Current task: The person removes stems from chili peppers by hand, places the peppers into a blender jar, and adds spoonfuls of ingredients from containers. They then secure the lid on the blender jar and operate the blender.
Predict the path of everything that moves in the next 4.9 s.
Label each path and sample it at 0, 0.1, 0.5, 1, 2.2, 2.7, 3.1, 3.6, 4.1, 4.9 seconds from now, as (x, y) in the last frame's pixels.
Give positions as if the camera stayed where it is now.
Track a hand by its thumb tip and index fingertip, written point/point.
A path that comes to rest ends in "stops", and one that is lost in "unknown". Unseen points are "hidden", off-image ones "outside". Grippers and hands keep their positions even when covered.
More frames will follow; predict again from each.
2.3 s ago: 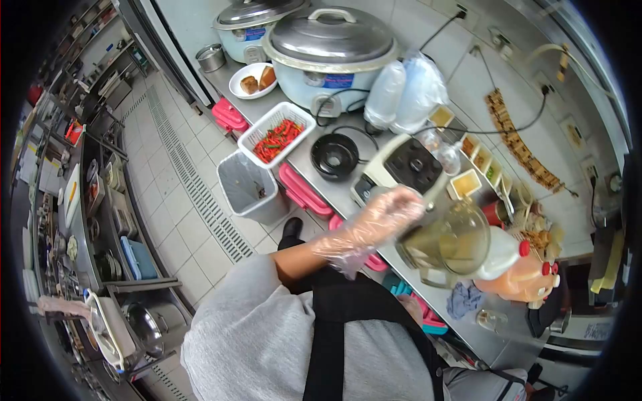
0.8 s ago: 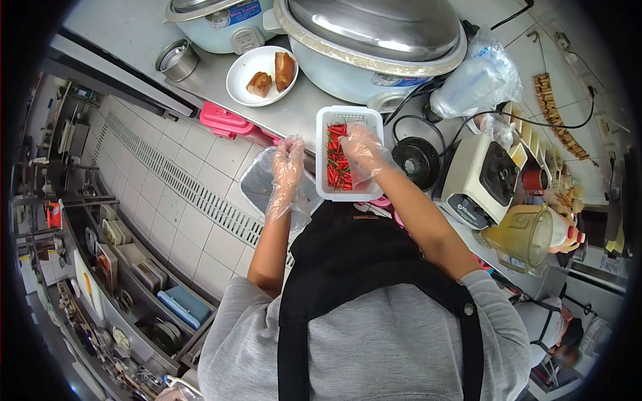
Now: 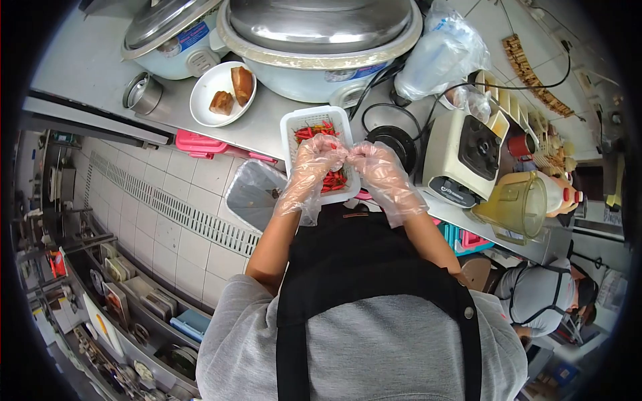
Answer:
red chili pepper: (335, 146) (340, 149) (381, 157) (387, 159) (387, 159) hidden hidden hidden hidden hidden
red chili pepper: hidden hidden hidden hidden (332, 155) (325, 151) (334, 157) (370, 155) hidden hidden
left hand: (343, 151)/(340, 145) (349, 152)/(346, 149) (377, 151)/(376, 147) (325, 126)/(314, 133) (328, 148)/(328, 151) (327, 155)/(323, 158) (335, 160)/(333, 162) (373, 156)/(372, 160) (395, 150)/(391, 140) (312, 136)/(309, 127)
right hand: (349, 155)/(352, 158) (357, 158)/(361, 160) (398, 149)/(393, 150) (409, 148)/(404, 144) (336, 135)/(335, 137) (345, 148)/(334, 143) (350, 159)/(341, 151) (378, 152)/(376, 147) (438, 143)/(435, 139) (353, 144)/(350, 144)

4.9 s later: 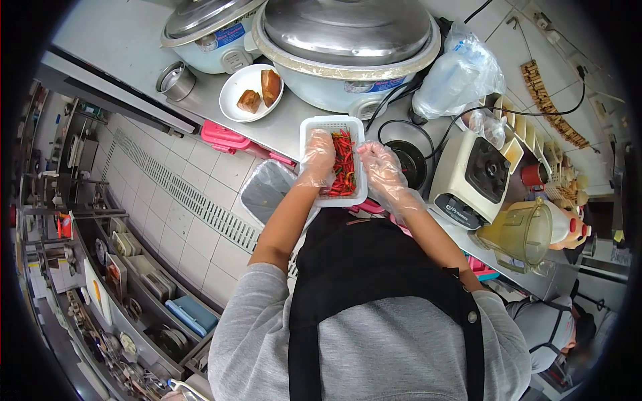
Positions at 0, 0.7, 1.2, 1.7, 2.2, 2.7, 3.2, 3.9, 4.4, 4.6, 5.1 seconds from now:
red chili pepper: hidden hidden hidden hidden (335, 143) (349, 156) (408, 143) (417, 146) (419, 142) (420, 142) (416, 157)
left hand: (328, 142)/(327, 134) (345, 165)/(343, 162) (351, 161)/(346, 164) (329, 147)/(327, 142) (341, 147)/(331, 145) (341, 146)/(347, 150) (413, 150)/(413, 156) (419, 157)/(416, 160) (422, 150)/(418, 156) (422, 147)/(418, 148) (416, 162)/(412, 155)
right hand: (364, 153)/(361, 152) (355, 165)/(354, 159) (375, 152)/(373, 151) (387, 152)/(384, 157) (392, 137)/(389, 139) (362, 154)/(358, 144) (422, 153)/(418, 145) (425, 157)/(427, 152) (438, 145)/(434, 135) (431, 151)/(430, 141) (463, 132)/(460, 133)

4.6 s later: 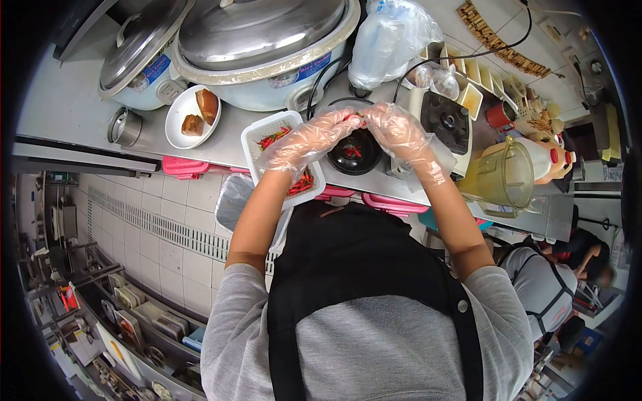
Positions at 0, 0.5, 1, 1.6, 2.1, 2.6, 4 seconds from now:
red chili pepper: (357, 115) (361, 131) hidden hidden hidden hidden hidden
red chili pepper: hidden hidden hidden (356, 114) (361, 120) (368, 120) (381, 118)
bunch of green chili stems: hidden (403, 91) (392, 114) (371, 119) (379, 125) (385, 121) (391, 126)
left hand: (359, 120)/(358, 122) (361, 136)/(358, 130) (350, 146)/(354, 138) (365, 120)/(364, 115) (366, 119)/(364, 117) (372, 118)/(372, 118) (384, 118)/(376, 117)
right hand: (373, 120)/(368, 111) (402, 92)/(399, 93) (390, 114)/(389, 117) (369, 123)/(369, 130) (369, 124)/(370, 126) (378, 123)/(377, 126) (385, 120)/(384, 117)

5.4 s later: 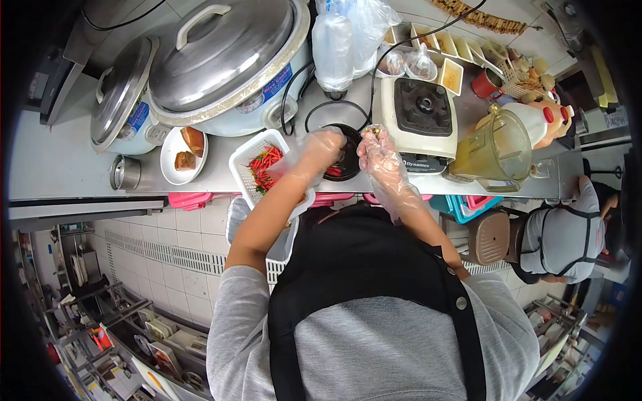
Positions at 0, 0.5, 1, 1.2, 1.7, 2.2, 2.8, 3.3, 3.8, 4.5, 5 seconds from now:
red chili pepper: hidden hidden hidden hidden hidden hidden hidden (258, 190) (255, 174) (253, 172) (266, 161)
bunch of green chili stems: (375, 131) (347, 137) (375, 130) (368, 127) hidden hidden hidden hidden hidden hidden hidden
left hand: (337, 150)/(334, 147) (339, 140)/(337, 139) (341, 148)/(342, 145) (337, 161)/(341, 155) (230, 250)/(229, 247) (216, 270)/(217, 268) (253, 210)/(252, 206) (264, 194)/(253, 191) (247, 175)/(251, 172) (257, 169)/(249, 156) (266, 161)/(264, 153)
right hand: (366, 134)/(364, 133) (348, 142)/(349, 135) (369, 130)/(365, 132) (361, 127)/(356, 130) (247, 225)/(248, 221) (232, 248)/(231, 238) (270, 197)/(271, 192) (260, 184)/(264, 184) (263, 172)/(264, 172) (261, 163)/(263, 158) (272, 156)/(275, 150)

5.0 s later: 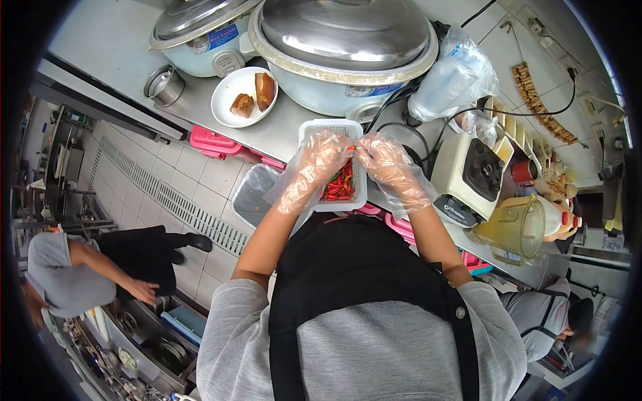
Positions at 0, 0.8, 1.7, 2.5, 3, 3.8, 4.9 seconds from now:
red chili pepper: hidden hidden hidden (347, 140) (347, 148) (347, 162) (401, 158)
left hand: (350, 150)/(350, 141) (409, 183)/(412, 173) (334, 174)/(328, 165) (351, 162)/(349, 160) (337, 187)/(333, 178) (342, 156)/(338, 155) (401, 153)/(402, 155)
right hand: (362, 149)/(363, 145) (453, 143)/(445, 140) (381, 161)/(377, 161) (361, 161)/(362, 158) (387, 145)/(382, 144) (356, 166)/(353, 165) (408, 161)/(407, 155)

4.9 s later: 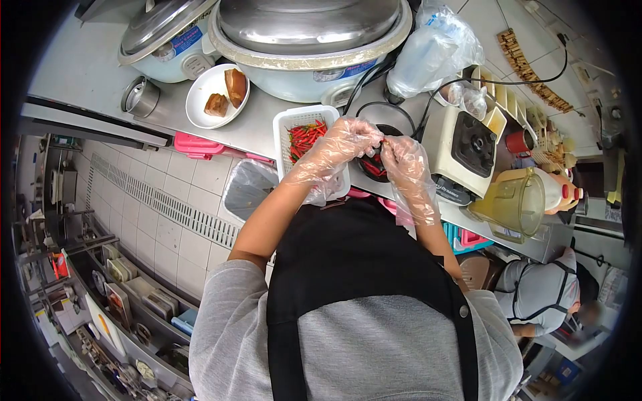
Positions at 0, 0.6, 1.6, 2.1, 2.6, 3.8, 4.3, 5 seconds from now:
red chili pepper: hidden hidden hidden (309, 136) (316, 133) (326, 145) (330, 142) (367, 144)
left hand: (378, 136)/(379, 137) (388, 156)/(395, 150) (317, 130)/(310, 123) (310, 136)/(310, 132) (309, 134)/(311, 133) (315, 138)/(315, 139) (320, 137)/(316, 136) (370, 152)/(367, 149)
right hand: (388, 143)/(387, 137) (445, 127)/(438, 125) (396, 143)/(388, 143) (340, 134)/(339, 134) (326, 131)/(326, 129) (330, 145)/(328, 146) (340, 147)/(337, 142) (376, 149)/(376, 150)

